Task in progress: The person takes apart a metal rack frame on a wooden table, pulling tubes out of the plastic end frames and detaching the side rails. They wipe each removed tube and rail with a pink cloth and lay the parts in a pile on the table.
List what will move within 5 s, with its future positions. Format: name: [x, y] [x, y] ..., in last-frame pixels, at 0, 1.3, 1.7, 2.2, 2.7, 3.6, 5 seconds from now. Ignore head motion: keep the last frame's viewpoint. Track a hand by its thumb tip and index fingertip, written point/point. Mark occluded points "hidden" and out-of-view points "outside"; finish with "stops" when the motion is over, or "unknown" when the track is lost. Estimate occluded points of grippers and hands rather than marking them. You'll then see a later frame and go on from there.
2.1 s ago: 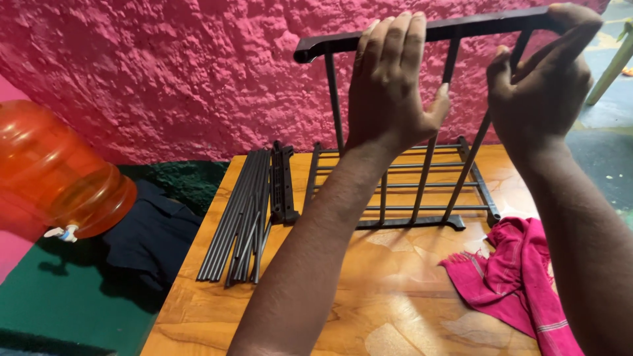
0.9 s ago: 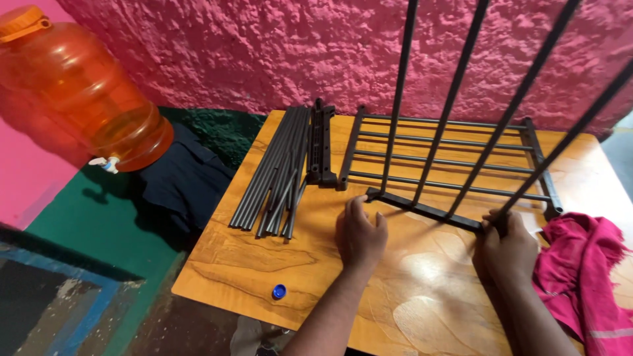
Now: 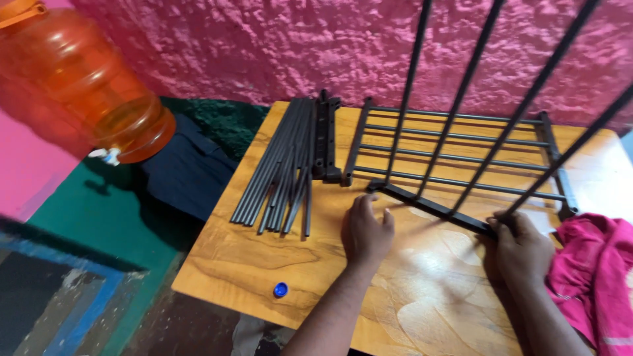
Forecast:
black four-bar rack shelf: [487, 104] [486, 142] [498, 171] [496, 198] [497, 189] stops
pink cloth: [593, 277] [593, 277] [585, 293] outside [524, 269] [511, 260] [534, 292]
short black tube: hidden hidden hidden hidden hidden [283, 203] [423, 265]
left hand: [385, 210]/[374, 197] [348, 193]/[360, 190] [347, 188]/[360, 186] [359, 190]/[362, 181] [345, 187]/[333, 171] [305, 208]/[294, 208] [420, 273]/[420, 260]
right hand: [496, 220]/[497, 216] [608, 239]/[600, 243] outside outside [446, 266]/[452, 240] [475, 257]/[475, 237] [443, 288]/[444, 255]

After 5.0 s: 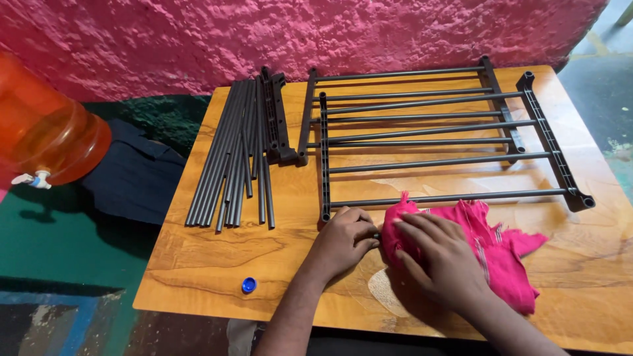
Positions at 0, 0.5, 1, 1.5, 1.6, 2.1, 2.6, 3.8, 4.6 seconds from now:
pink cloth: [475, 245] [468, 240] [479, 230] [450, 227] [451, 226] [449, 227] [451, 224] [445, 229] [442, 224]
short black tube: [380, 235] [374, 231] [395, 201] [394, 162] [398, 163] [447, 186] [458, 187] [453, 179] [457, 194]
left hand: [378, 243]/[377, 230] [374, 239]/[371, 231] [377, 197]/[377, 200] [390, 194]/[385, 180] [383, 191]/[383, 177] [405, 199]/[400, 198] [404, 208]/[407, 207] [410, 212]/[415, 218] [397, 197]/[405, 216]
right hand: [400, 254]/[397, 221] [380, 244]/[387, 231] [424, 226]/[423, 204] [412, 227]/[400, 195] [411, 219]/[405, 193] [412, 209]/[415, 192] [417, 209]/[419, 187] [417, 212]/[412, 199] [433, 201]/[431, 196]

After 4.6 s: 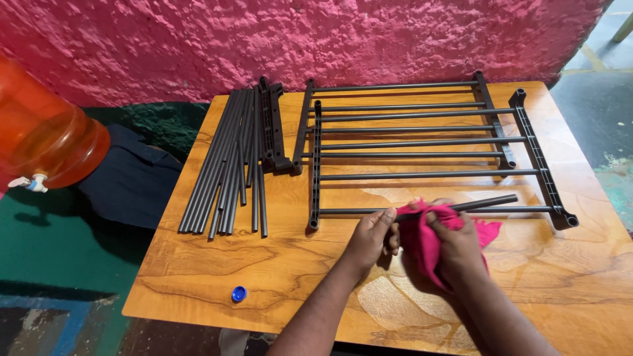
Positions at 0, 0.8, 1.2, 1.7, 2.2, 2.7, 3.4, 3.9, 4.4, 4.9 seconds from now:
pink cloth: [440, 237] [447, 237] [447, 253] [460, 252] [467, 252] [467, 251] [466, 249] [465, 257] [472, 257] [465, 235]
short black tube: [455, 208] [451, 200] [445, 203] [361, 201] [283, 145] [284, 135] [289, 139] stops
short black tube: hidden hidden hidden hidden hidden hidden hidden hidden [227, 219] [315, 202]
left hand: [395, 209]/[403, 228] [411, 237]/[415, 238] [407, 231]/[411, 240] [394, 217]/[391, 207] [311, 165]/[306, 158] [298, 155]/[292, 157] [300, 160]/[295, 158] [292, 167]/[280, 159] [251, 205]/[248, 207] [318, 205]/[316, 203]
right hand: [431, 214]/[430, 209] [434, 210]/[423, 209] [414, 228]/[410, 223] [397, 249]/[395, 224] [405, 240]/[403, 222] [405, 240]/[404, 224] [405, 241]/[404, 226] [406, 244]/[403, 226] [415, 235]/[438, 212] [475, 215]/[482, 221]

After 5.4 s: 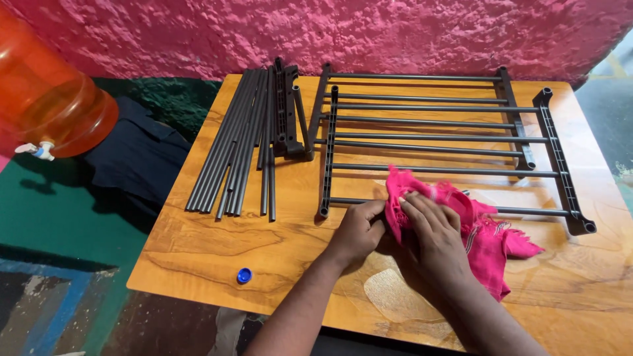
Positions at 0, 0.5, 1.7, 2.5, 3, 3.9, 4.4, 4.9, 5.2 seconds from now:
black four-bar rack shelf: [442, 153] [446, 180] [444, 168] [423, 151] stops
pink cloth: [465, 227] [490, 223] [492, 255] [429, 241] [432, 243] [548, 226] [459, 262] [467, 263] [467, 266]
short black tube: [362, 194] [398, 202] [411, 170] [435, 144] [451, 163] [446, 173] [430, 198] [430, 192] [433, 191]
left hand: [385, 220]/[397, 217] [360, 197]/[370, 192] [368, 196]/[372, 190] [394, 192]/[393, 183] [399, 195]/[402, 189] [395, 195]/[398, 191] [398, 200]/[403, 197] [394, 196]/[398, 194] [394, 195]/[398, 192]
right hand: [392, 239]/[405, 200] [436, 209]/[433, 196] [465, 242]/[466, 219] [448, 194]/[430, 193] [458, 196]/[446, 192] [534, 215]/[538, 190] [429, 208]/[439, 189] [420, 256]/[439, 251] [430, 258]/[432, 246]

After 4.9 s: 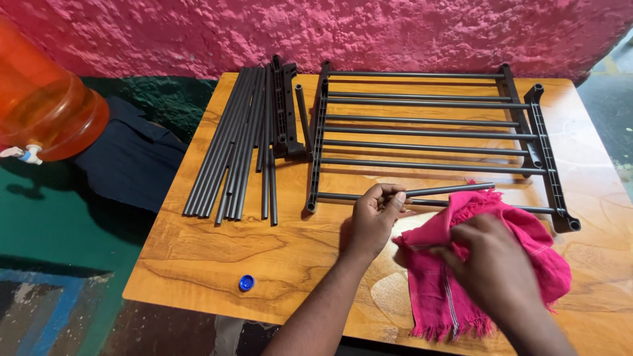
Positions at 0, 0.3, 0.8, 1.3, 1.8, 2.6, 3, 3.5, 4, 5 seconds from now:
pink cloth: [480, 262] [480, 265] [461, 264] [461, 259] [464, 262] [455, 265] [454, 267] stops
short black tube: [440, 190] [443, 189] [423, 203] [441, 221] [398, 196] [413, 156] [444, 217] [425, 207] [410, 202] [444, 222]
left hand: [403, 195]/[406, 192] [403, 194]/[406, 191] [403, 199]/[409, 190] [397, 200]/[408, 189] [349, 172]/[359, 180] [405, 198]/[403, 175] [406, 208]/[413, 192] [388, 195]/[396, 190] [375, 183]/[375, 193] [406, 210]/[411, 205]
right hand: [431, 256]/[450, 251] [441, 258]/[444, 246] [457, 207]/[460, 186] [406, 212]/[410, 182] [428, 216]/[426, 195] [429, 219]/[424, 199] [412, 220]/[424, 181] [418, 214]/[422, 198] [418, 217]/[427, 194] [414, 223]/[414, 184]

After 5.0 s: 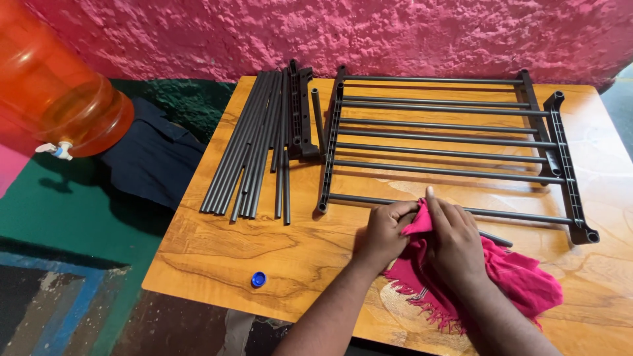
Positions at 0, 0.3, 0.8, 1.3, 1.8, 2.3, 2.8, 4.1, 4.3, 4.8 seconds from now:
short black tube: [460, 227] [441, 213] [412, 197] [390, 188] [410, 165] [465, 201] [463, 218] [398, 186] [391, 185] [415, 166]
left hand: [421, 214]/[426, 209] [412, 202]/[415, 200] [386, 184]/[380, 201] [389, 183]/[389, 172] [418, 202]/[414, 180] [419, 221]/[423, 192] [408, 209]/[421, 190] [418, 197]/[407, 206] [406, 196]/[394, 191] [417, 197]/[418, 179]
right hand: [429, 227]/[430, 188] [423, 225]/[421, 194] [435, 224]/[431, 199] [439, 241]/[424, 208] [442, 233]/[436, 212] [430, 225]/[436, 194] [421, 222]/[420, 199] [422, 224]/[431, 206] [424, 229]/[427, 210] [457, 207]/[460, 193]

